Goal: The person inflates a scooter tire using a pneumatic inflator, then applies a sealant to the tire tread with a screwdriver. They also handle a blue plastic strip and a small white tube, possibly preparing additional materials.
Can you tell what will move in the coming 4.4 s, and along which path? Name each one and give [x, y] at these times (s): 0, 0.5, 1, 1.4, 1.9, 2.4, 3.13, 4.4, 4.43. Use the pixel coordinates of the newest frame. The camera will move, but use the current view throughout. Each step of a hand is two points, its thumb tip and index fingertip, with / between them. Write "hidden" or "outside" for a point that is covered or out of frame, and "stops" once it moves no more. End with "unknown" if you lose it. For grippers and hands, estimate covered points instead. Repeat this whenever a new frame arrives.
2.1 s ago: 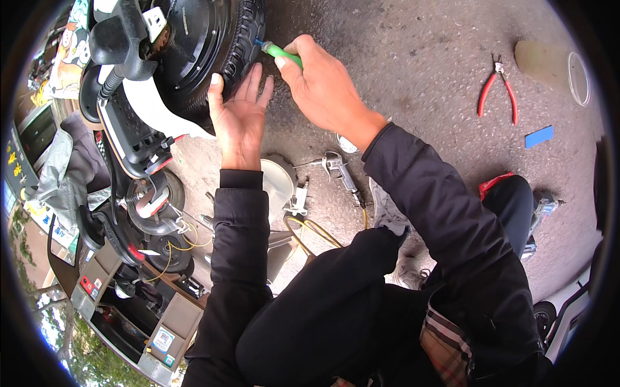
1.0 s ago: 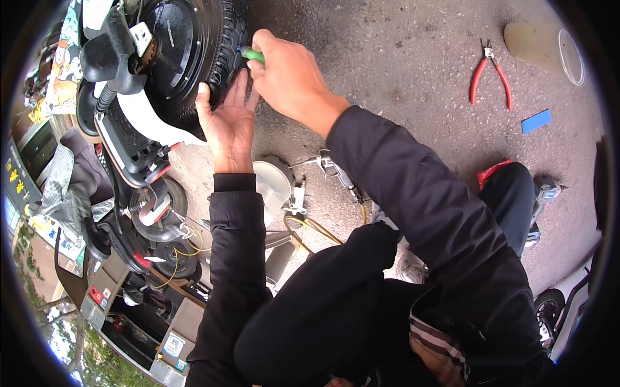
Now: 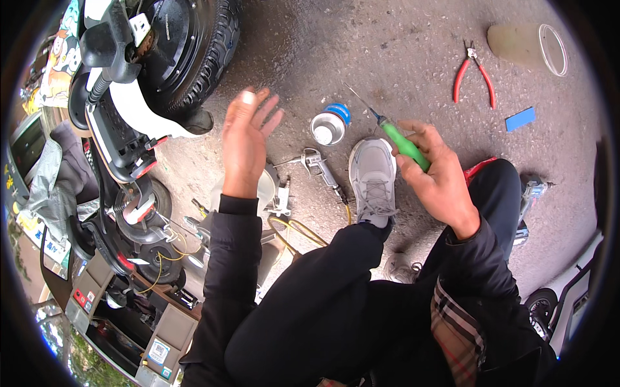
green-handled tire plug tool: [393, 134] [391, 154] [350, 152] [392, 164] [409, 151] [301, 64] [270, 70] [277, 64] [275, 64]
left hand: [247, 95]/[253, 90] [326, 142]/[318, 119] [335, 148]/[326, 127] [331, 143]/[322, 124] [337, 141]/[328, 123] [287, 109]/[273, 98] [193, 75]/[225, 68] [197, 71]/[225, 67] [197, 71]/[226, 67]
right hand: [403, 157]/[401, 136] [398, 167]/[407, 156] [349, 152]/[351, 137] [397, 181]/[398, 165] [417, 170]/[427, 156] [309, 77]/[308, 68] [275, 90]/[279, 72] [280, 80]/[286, 67] [276, 78]/[283, 65]

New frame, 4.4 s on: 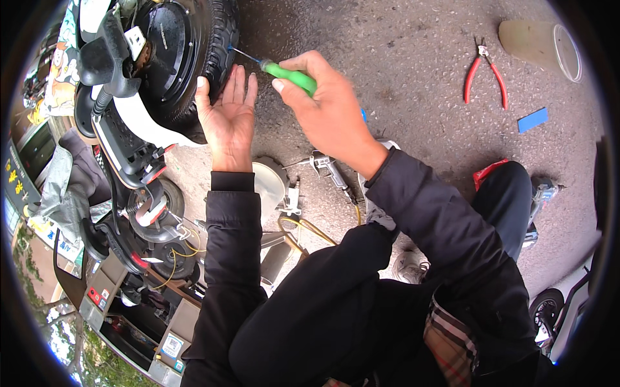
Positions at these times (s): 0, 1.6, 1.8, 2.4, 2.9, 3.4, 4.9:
green-handled tire plug tool: [276, 71] [560, 145] [548, 108] [558, 156] [482, 151] [460, 142] [509, 141]
blue sheet of tire repair strips: [533, 120] [533, 120] [522, 111] [514, 147] [408, 130] [421, 172] [404, 152]
left hand: [198, 79]/[229, 71] [253, 118]/[260, 122] [301, 130]/[297, 143] [391, 164]/[384, 170] [391, 145]/[397, 135] [414, 170]/[417, 164] [411, 143]/[415, 140]
right hand: [278, 86]/[284, 71] [540, 139]/[542, 141] [529, 107]/[539, 109] [543, 154]/[542, 155] [454, 151]/[459, 163] [436, 164]/[431, 156] [487, 158]/[491, 152]

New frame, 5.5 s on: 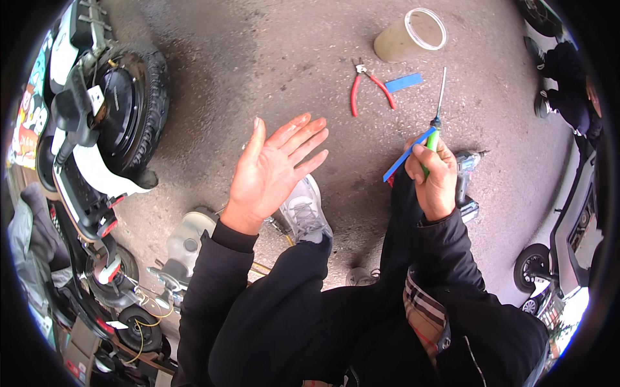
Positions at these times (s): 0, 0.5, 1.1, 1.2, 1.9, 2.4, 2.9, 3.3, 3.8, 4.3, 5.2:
green-handled tire plug tool: [433, 136] [433, 138] [420, 133] [414, 128] [423, 81] [297, 65] [313, 63] [314, 43] [458, 14] [549, 97] [460, 171]
single tire repair strip with blue backing: [408, 154] [410, 152] [399, 151] [396, 149] [393, 84] [288, 67] [304, 84] [291, 70] [419, 40] [529, 88] [455, 159]
left hand: [257, 119]/[311, 119] [301, 146]/[289, 145] [249, 134]/[247, 150] [237, 128]/[236, 156] [197, 138]/[269, 117] [254, 197]/[296, 131] [331, 209]/[315, 140] [353, 220]/[347, 155] unknown
right hand: [419, 145]/[414, 147] [422, 143]/[420, 138] [408, 141]/[407, 139] [402, 138]/[401, 137] [392, 80]/[396, 74] [290, 75]/[294, 65] [297, 81]/[304, 76] [295, 62]/[296, 59] [414, 26]/[426, 21] [531, 82]/[531, 75] [445, 186]/[461, 171]

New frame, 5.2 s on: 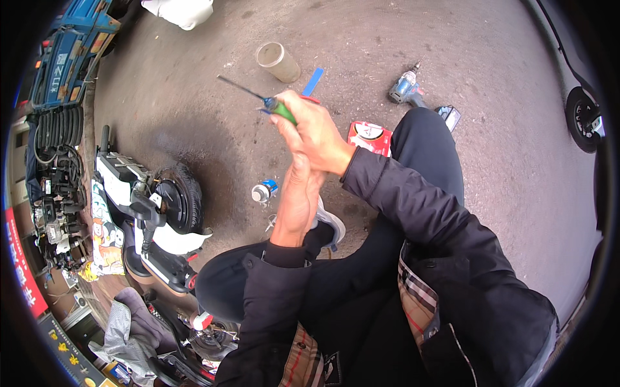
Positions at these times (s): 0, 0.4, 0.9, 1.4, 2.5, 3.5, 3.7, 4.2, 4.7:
green-handled tire plug tool: [280, 109] [275, 122] [298, 107] [307, 81] [293, 97] [288, 112] [288, 114] [297, 109] [328, 80]
single tire repair strip with blue backing: [264, 110] [261, 127] [289, 118] [295, 103] [237, 124] [247, 129] [240, 130] [244, 134] [221, 117]
left hand: [290, 147]/[315, 124] [323, 176]/[330, 160] [307, 149]/[312, 127] [272, 134]/[271, 128] [213, 127]/[227, 134] [221, 139]/[232, 152] [209, 138]/[220, 149] [215, 141]/[226, 154] [191, 137]/[205, 142]
right hand: [281, 122]/[280, 109] [288, 123]/[289, 112] [294, 111]/[297, 103] [295, 92]/[292, 90] [278, 109]/[278, 114] [269, 139]/[267, 125] [268, 141]/[270, 129] [287, 126]/[269, 122] [317, 86]/[317, 85]

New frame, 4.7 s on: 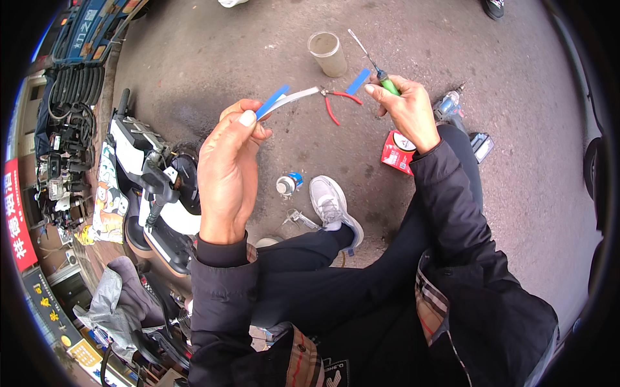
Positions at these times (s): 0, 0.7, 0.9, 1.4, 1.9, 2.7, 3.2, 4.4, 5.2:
green-handled tire plug tool: [387, 85] [377, 98] [377, 101] [377, 102] [378, 101] [378, 102] [377, 101] [378, 109] [395, 98]
single tire repair strip with blue backing: [282, 101] [339, 105] [337, 108] [334, 108] [339, 110] [337, 115] [337, 116] [315, 117] [240, 68]
small white backing scrap: hidden hidden hidden hidden hidden hidden hidden [348, 115] [379, 134]
small blue backing scrap: hidden [340, 90] [339, 92] [340, 104] [344, 103] [352, 101] hidden hidden hidden
left hand: [243, 116]/[258, 125] [293, 130]/[310, 143] [290, 130]/[305, 148] [290, 130]/[301, 147] [295, 132]/[308, 143] [296, 134]/[308, 145] [300, 136]/[311, 146] [274, 124]/[285, 129] [201, 94]/[215, 96]
right hand: [375, 89]/[374, 88] [348, 109]/[334, 97] [348, 112]/[336, 107] [350, 113]/[339, 109] [348, 116]/[340, 109] [349, 112]/[340, 114] [354, 120]/[342, 113] [362, 121]/[363, 121] [384, 104]/[392, 105]

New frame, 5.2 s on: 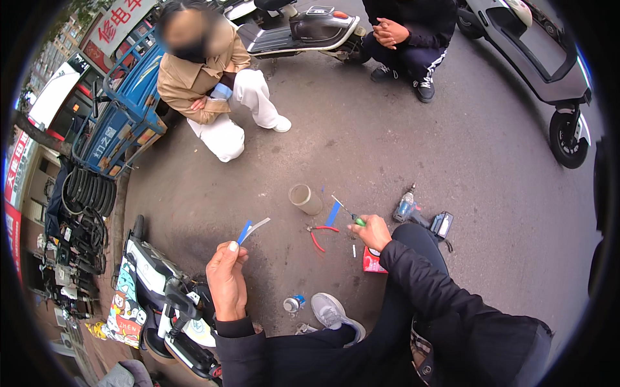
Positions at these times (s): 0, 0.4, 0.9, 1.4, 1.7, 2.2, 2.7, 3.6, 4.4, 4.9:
green-handled tire plug tool: [358, 221] [355, 219] [353, 216] [354, 226] [348, 237] [325, 253] [313, 263] [318, 262] [350, 240] [345, 245]
single tire repair strip with blue backing: [250, 230] [259, 234] [262, 232] [276, 228] [301, 234] [294, 241] [285, 242] [288, 241] [301, 253] [301, 248]
left hand: [229, 246]/[237, 246] [241, 247]/[248, 254] [251, 248]/[254, 252] [276, 251]/[276, 249] [294, 256]/[290, 252] [290, 257]/[288, 256] [279, 252]/[287, 251] [277, 249]/[286, 246] [291, 256]/[302, 257] [284, 254]/[299, 250]
right hand: [351, 228]/[358, 227] [350, 224]/[354, 224] [345, 223]/[344, 220] [334, 232]/[329, 222] [318, 244]/[316, 226] [303, 257]/[306, 252] [298, 269]/[294, 259] [297, 266]/[296, 261] [321, 243]/[317, 239] [317, 247]/[314, 248]

